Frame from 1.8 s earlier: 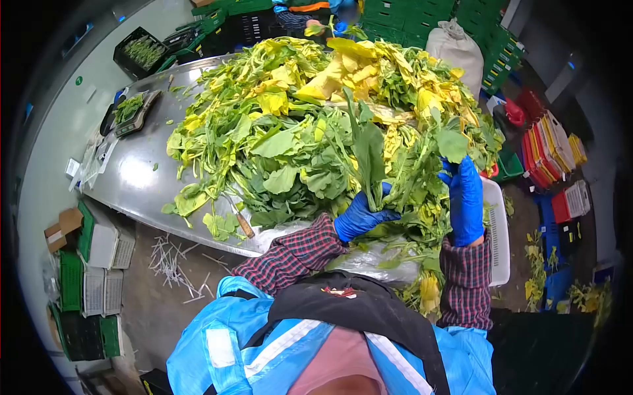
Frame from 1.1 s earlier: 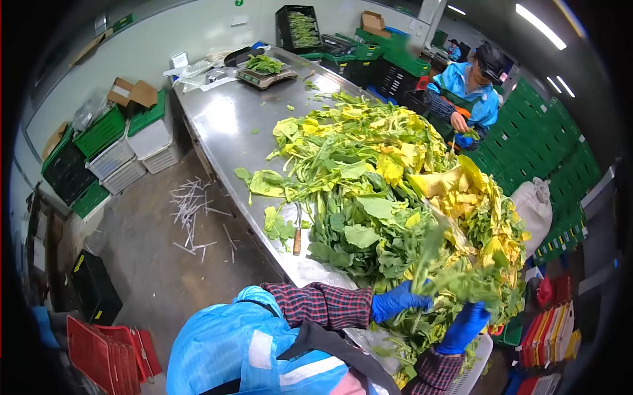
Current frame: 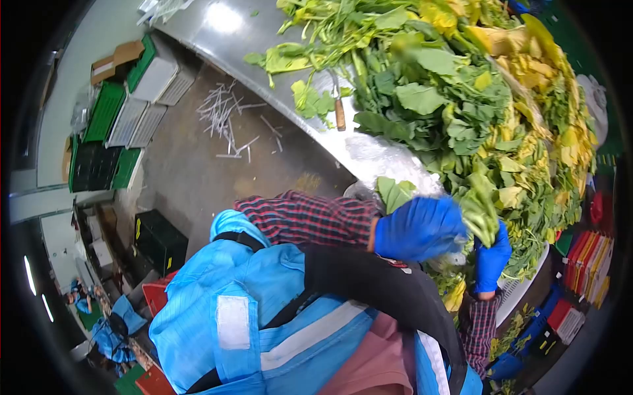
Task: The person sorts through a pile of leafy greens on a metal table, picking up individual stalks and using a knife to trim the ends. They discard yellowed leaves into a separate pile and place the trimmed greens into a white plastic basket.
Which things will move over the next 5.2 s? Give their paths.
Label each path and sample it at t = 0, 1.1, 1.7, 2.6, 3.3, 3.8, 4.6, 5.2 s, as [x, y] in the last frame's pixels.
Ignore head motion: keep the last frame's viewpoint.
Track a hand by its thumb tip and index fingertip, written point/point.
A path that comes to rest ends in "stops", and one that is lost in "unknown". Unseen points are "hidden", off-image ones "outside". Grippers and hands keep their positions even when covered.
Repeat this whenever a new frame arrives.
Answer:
curved knife with wooden handle: [338, 104] [327, 88] [312, 64] [353, 111] [334, 96] stops
small bunch of leafy green stalks: [477, 209] [253, 65] [262, 44] [246, 29] [278, 15] [211, 15] [242, 8] [245, 6]
armful of long dark-leaved stalks: [401, 104] [401, 104] [401, 104] [401, 104] [401, 104] [401, 104] [401, 104] [397, 79]
left hand: [446, 259]/[463, 233] [275, 77]/[276, 80] [287, 64]/[284, 61] [287, 35]/[285, 32] outside outside outside [328, 19]/[344, 11]
right hand: [477, 231]/[490, 214] [320, 104]/[331, 92] [310, 81]/[309, 70] [344, 120]/[345, 123] [309, 9]/[308, 11] [255, 34]/[259, 29] [347, 70]/[374, 39] [375, 87]/[397, 65]

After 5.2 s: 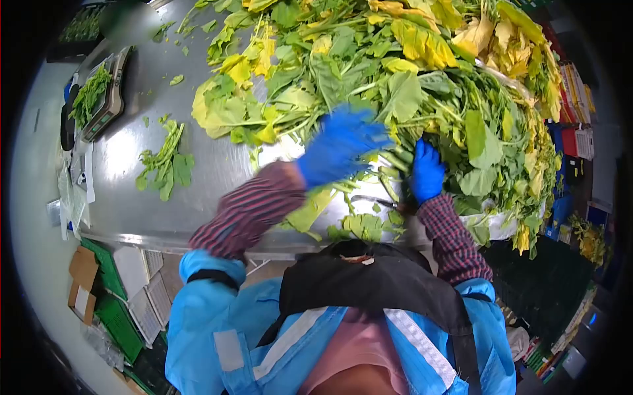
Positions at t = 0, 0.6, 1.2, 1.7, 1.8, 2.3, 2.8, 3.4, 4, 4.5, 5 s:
armful of long dark-leaved stalks: [430, 153] [569, 196] [588, 176] [591, 183] [594, 197] stops
large bunch of broad-leaved green stalks: hidden hidden hidden hidden hidden hidden [545, 172] [540, 157] [542, 158] [545, 168] [549, 167]
left hand: [369, 163]/[386, 142] [376, 140]/[387, 121] [533, 185]/[549, 175] [530, 178]/[539, 169] [522, 181]/[532, 170] [552, 199]/[550, 190] [543, 211]/[541, 194] [530, 198]/[526, 180] [535, 189]/[532, 186] [536, 202]/[532, 198] [545, 186]/[541, 183]
right hand: [412, 170]/[423, 140] [590, 195]/[586, 175] [560, 169]/[567, 157] [553, 153]/[559, 138] [567, 158]/[570, 150] [559, 191]/[559, 179] [544, 196]/[544, 188] [550, 187]/[550, 181] [541, 198]/[541, 193] [564, 189]/[572, 179] [551, 186]/[552, 176]

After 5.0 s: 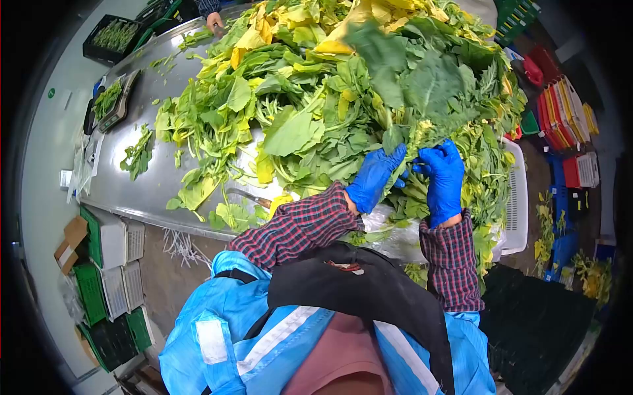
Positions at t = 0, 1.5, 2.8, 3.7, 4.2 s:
large bunch of broad-leaved green stalks: [410, 123] [346, 122] [348, 106] [332, 117] [356, 116]
left hand: [405, 151]/[409, 152] [380, 151]/[388, 139] [384, 145]/[388, 137] [363, 152]/[364, 144] [389, 157]/[390, 154]
right hand: [424, 151]/[430, 139] [412, 173]/[417, 163] [434, 186]/[440, 178] [431, 157]/[435, 146] [412, 156]/[420, 143]

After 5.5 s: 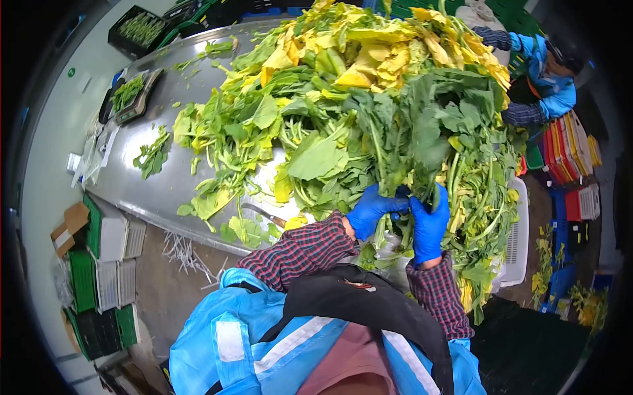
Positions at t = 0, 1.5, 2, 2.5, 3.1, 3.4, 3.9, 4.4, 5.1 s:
large bunch of broad-leaved green stalks: [391, 148] [391, 148] [400, 147] [379, 151] [392, 149] [389, 152] [355, 134] [403, 142] [399, 141]
left hand: [407, 203]/[408, 192] [408, 187]/[406, 177] [425, 202]/[424, 188] [408, 183]/[408, 171] [411, 203]/[408, 181] [405, 199]/[410, 183] [383, 174]/[384, 162] [424, 195]/[422, 178] [421, 185]/[422, 178]
right hand: [414, 198]/[428, 180] [457, 191]/[462, 185] [422, 207]/[431, 193] [446, 206]/[446, 196] [442, 177]/[445, 157] [414, 184]/[424, 168] [456, 189]/[459, 185] [430, 221]/[435, 206] [477, 208]/[477, 201]

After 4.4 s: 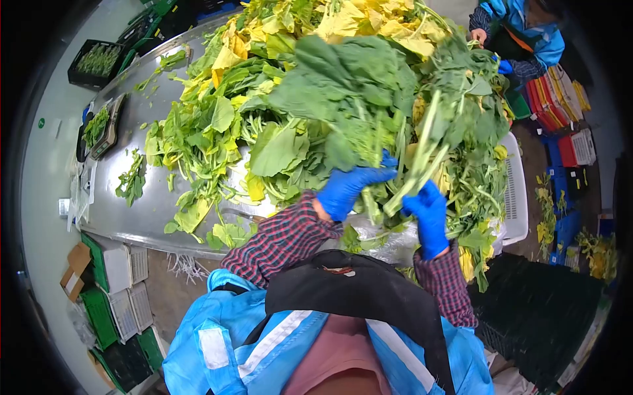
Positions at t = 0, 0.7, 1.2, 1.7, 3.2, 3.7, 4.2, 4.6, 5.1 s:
large bunch of broad-leaved green stalks: [356, 118] [353, 117] [386, 130] [368, 128] [372, 141] [378, 130] [384, 117] [360, 120] [303, 104]
left hand: [390, 172]/[386, 154] [386, 162]/[388, 152] [400, 185]/[402, 166] [380, 184]/[382, 165] [384, 199]/[389, 182] [390, 196]/[389, 168] [395, 186]/[394, 167] [379, 181]/[387, 175] [347, 168]/[364, 158]
right hand: [405, 198]/[409, 180] [459, 174]/[459, 166] [407, 180]/[411, 169] [403, 171]/[403, 153] [406, 172]/[410, 150] [411, 175]/[416, 168] [410, 161]/[417, 152] [415, 176]/[420, 167] [463, 175]/[451, 159]

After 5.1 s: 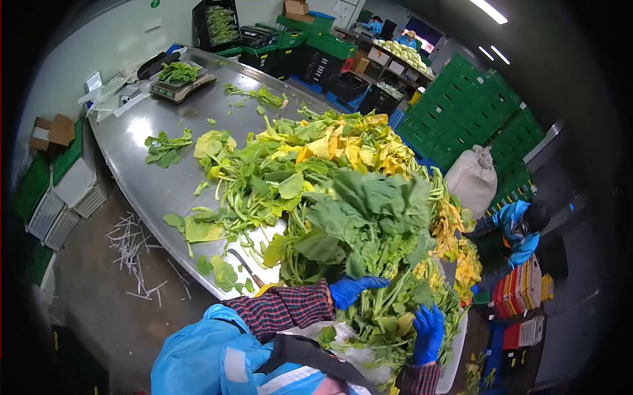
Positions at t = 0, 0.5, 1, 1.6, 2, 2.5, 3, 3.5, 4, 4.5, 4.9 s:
curved knife with wooden handle: [247, 270] [247, 270] [247, 270] [247, 270] [247, 270] [247, 270] [247, 270] [247, 270] [249, 274] [260, 291] [257, 255]
large bunch of broad-leaved green stalks: [376, 232] [349, 316] [316, 293] [222, 209] [202, 184] [210, 180] [212, 180] [202, 201] [198, 224] [200, 225] [205, 228]
left hand: [379, 284]/[388, 283] [327, 305]/[336, 289] [293, 325]/[306, 302] [209, 264]/[229, 256] [200, 201]/[218, 196] [217, 193]/[225, 190] [225, 216]/[235, 209] [202, 236]/[219, 234] [206, 240]/[225, 229] [226, 223]/[231, 216] [232, 234]/[236, 221]
right hand: [439, 314]/[432, 305] [328, 328]/[337, 309] [282, 319]/[286, 296] [294, 192]/[285, 181] [285, 189]/[279, 191] [261, 228]/[254, 239] [205, 230]/[233, 206] [196, 259]/[202, 240] [239, 240]/[236, 238] [260, 256]/[265, 254] [246, 242]/[248, 241]

